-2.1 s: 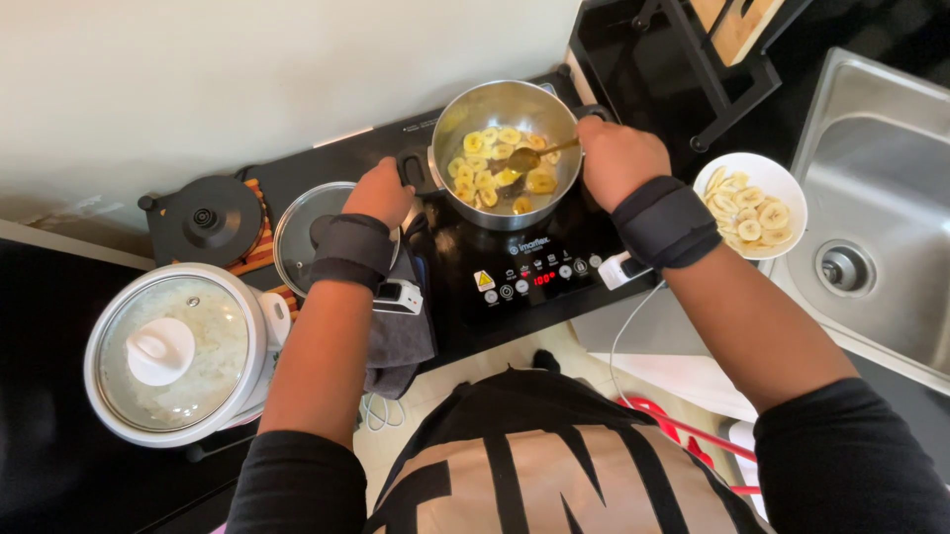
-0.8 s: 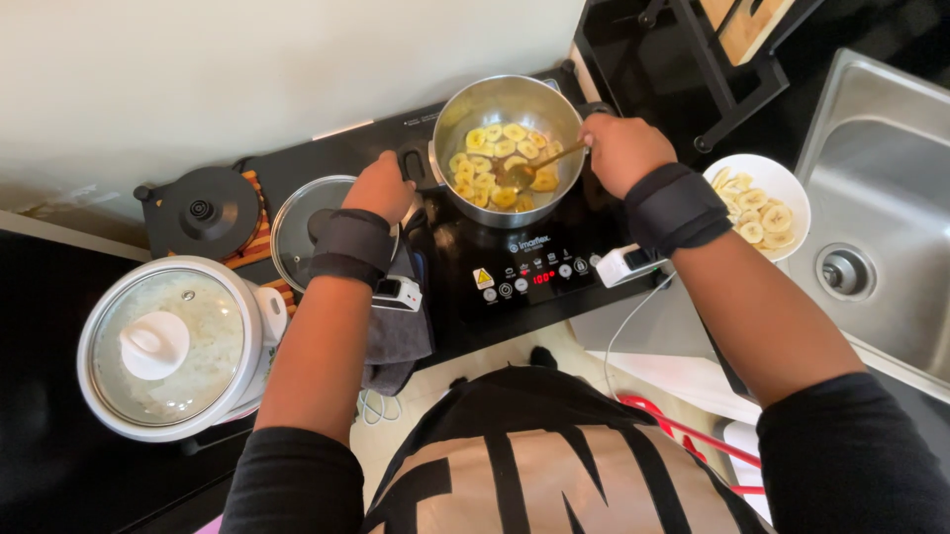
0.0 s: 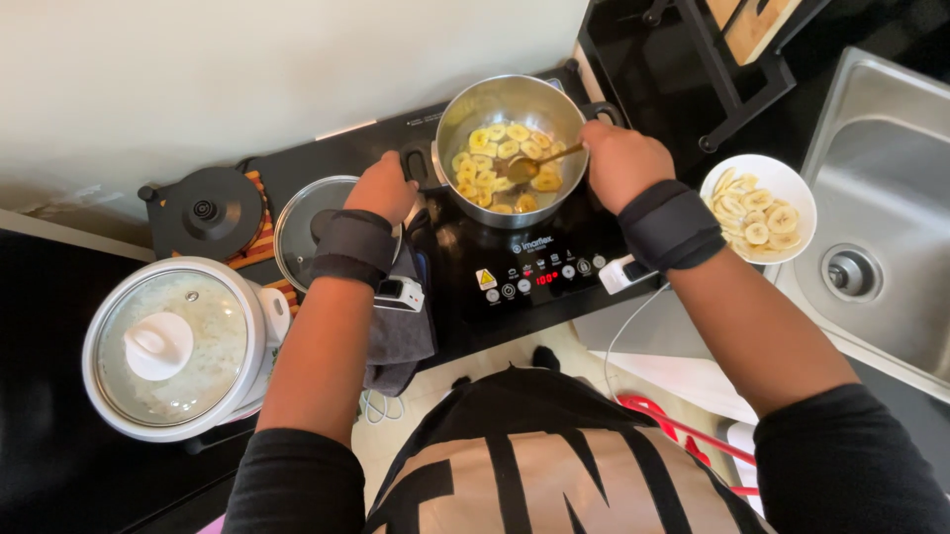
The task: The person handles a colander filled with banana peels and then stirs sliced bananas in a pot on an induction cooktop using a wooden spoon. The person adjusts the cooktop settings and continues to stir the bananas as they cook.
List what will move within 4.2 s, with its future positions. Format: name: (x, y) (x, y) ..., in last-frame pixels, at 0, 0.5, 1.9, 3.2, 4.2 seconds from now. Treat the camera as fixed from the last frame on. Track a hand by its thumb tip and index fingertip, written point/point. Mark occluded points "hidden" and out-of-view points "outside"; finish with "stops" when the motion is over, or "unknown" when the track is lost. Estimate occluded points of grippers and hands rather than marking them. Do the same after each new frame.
gold metal spoon: (545, 160) (552, 155) (533, 184) (578, 154) (577, 151)
right hand: (594, 147)/(586, 144) (603, 141)/(596, 137) (573, 157)/(569, 159) (620, 141)/(616, 140) (620, 138)/(618, 140)

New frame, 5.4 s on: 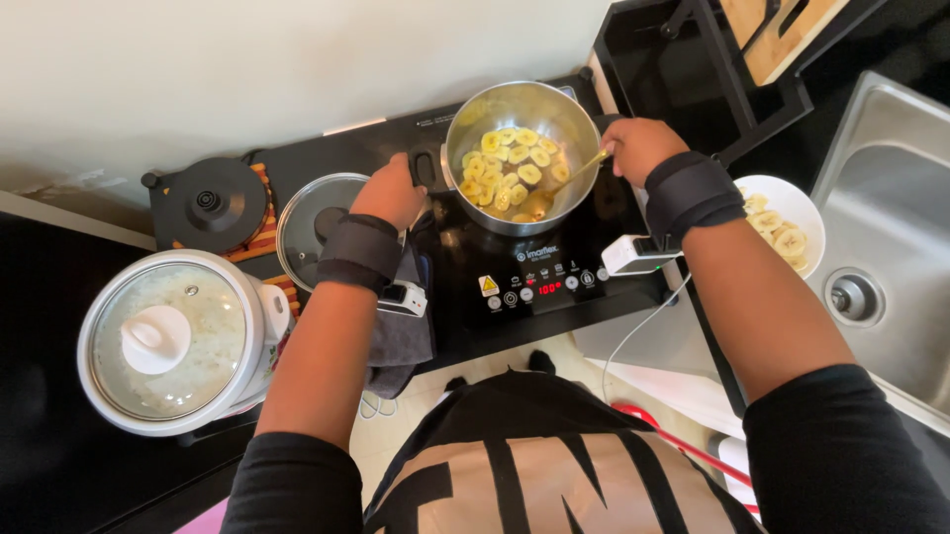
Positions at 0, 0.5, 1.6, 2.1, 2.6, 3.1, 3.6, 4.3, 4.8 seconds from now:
gold metal spoon: (564, 182) (562, 185) (566, 170) (582, 192) (579, 215) (581, 203) (552, 197) (539, 190) (540, 190)
left hand: (423, 189)/(405, 170) (423, 190)/(402, 171) (422, 192)/(402, 173) (429, 237)/(413, 205) (446, 304)/(432, 277) (490, 351)/(489, 326) (519, 349)/(517, 326) (530, 341)/(524, 316) (521, 352)/(507, 329)
right hand: (611, 145)/(606, 151) (606, 150)/(601, 160) (615, 151)/(609, 151) (626, 215)/(626, 209) (597, 275)/(608, 272) (595, 272)/(592, 281) (580, 262)/(580, 269) (576, 243)/(584, 240) (576, 242)/(584, 240)

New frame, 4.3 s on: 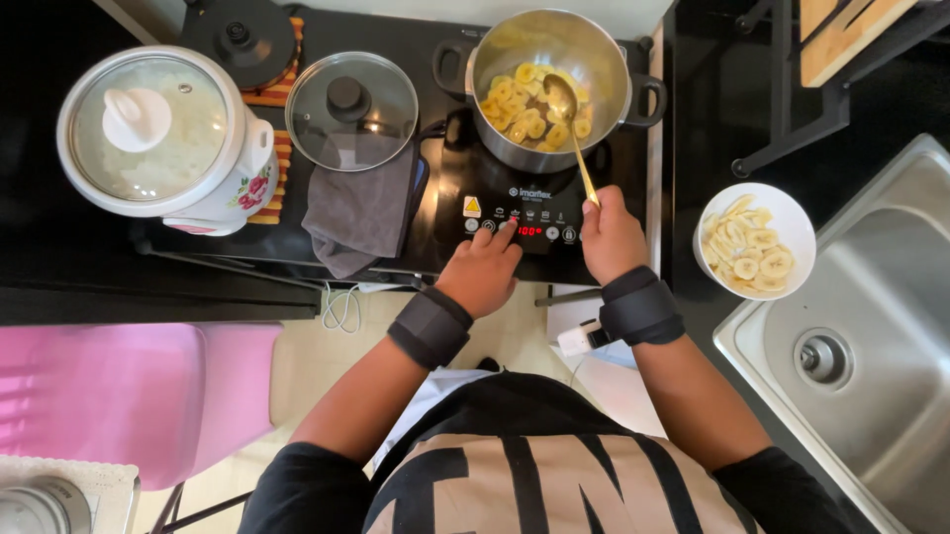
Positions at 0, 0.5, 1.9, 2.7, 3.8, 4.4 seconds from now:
gold metal spoon: (573, 136) (573, 137) (603, 154) (764, 261) (755, 266) (755, 266)
left hand: (507, 281)/(510, 255) (494, 287)/(490, 260) (430, 268)/(421, 262) (433, 270)/(432, 270) (435, 269)/(437, 270) (440, 272)/(442, 271)
right hand: (587, 203)/(596, 203) (588, 201)/(596, 203) (607, 231)/(609, 236) (771, 290)/(754, 293) (710, 303)/(740, 311) (706, 312)/(710, 323)

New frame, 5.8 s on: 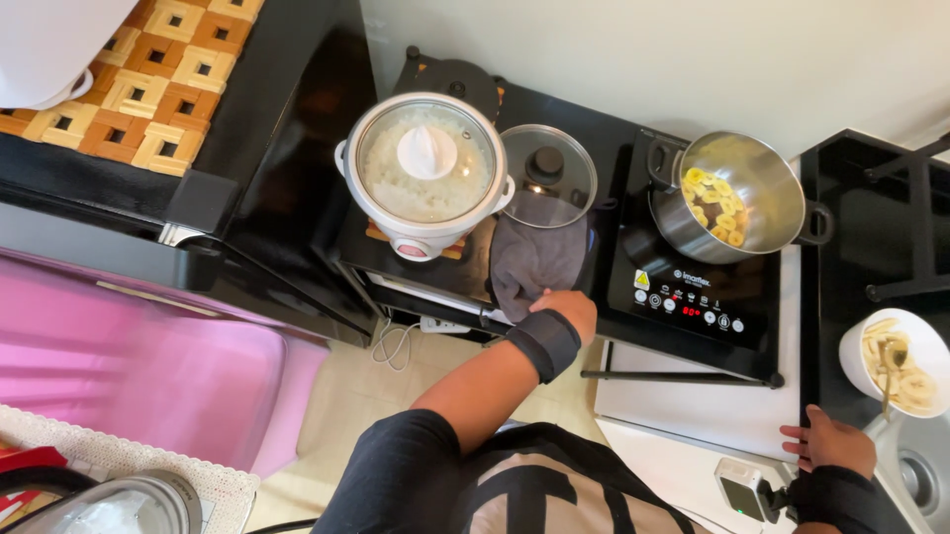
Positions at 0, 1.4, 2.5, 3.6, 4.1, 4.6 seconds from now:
left hand: (578, 325)/(571, 319) (571, 322)/(563, 314) (568, 319)/(560, 312) (622, 265)/(603, 258) (617, 270)/(603, 257) (606, 271)/(592, 256)
right hand: (812, 406)/(798, 423) (808, 405)/(795, 421) (815, 410)/(798, 411) (849, 410)/(864, 423) (848, 409)/(874, 429) (854, 401)/(901, 420)

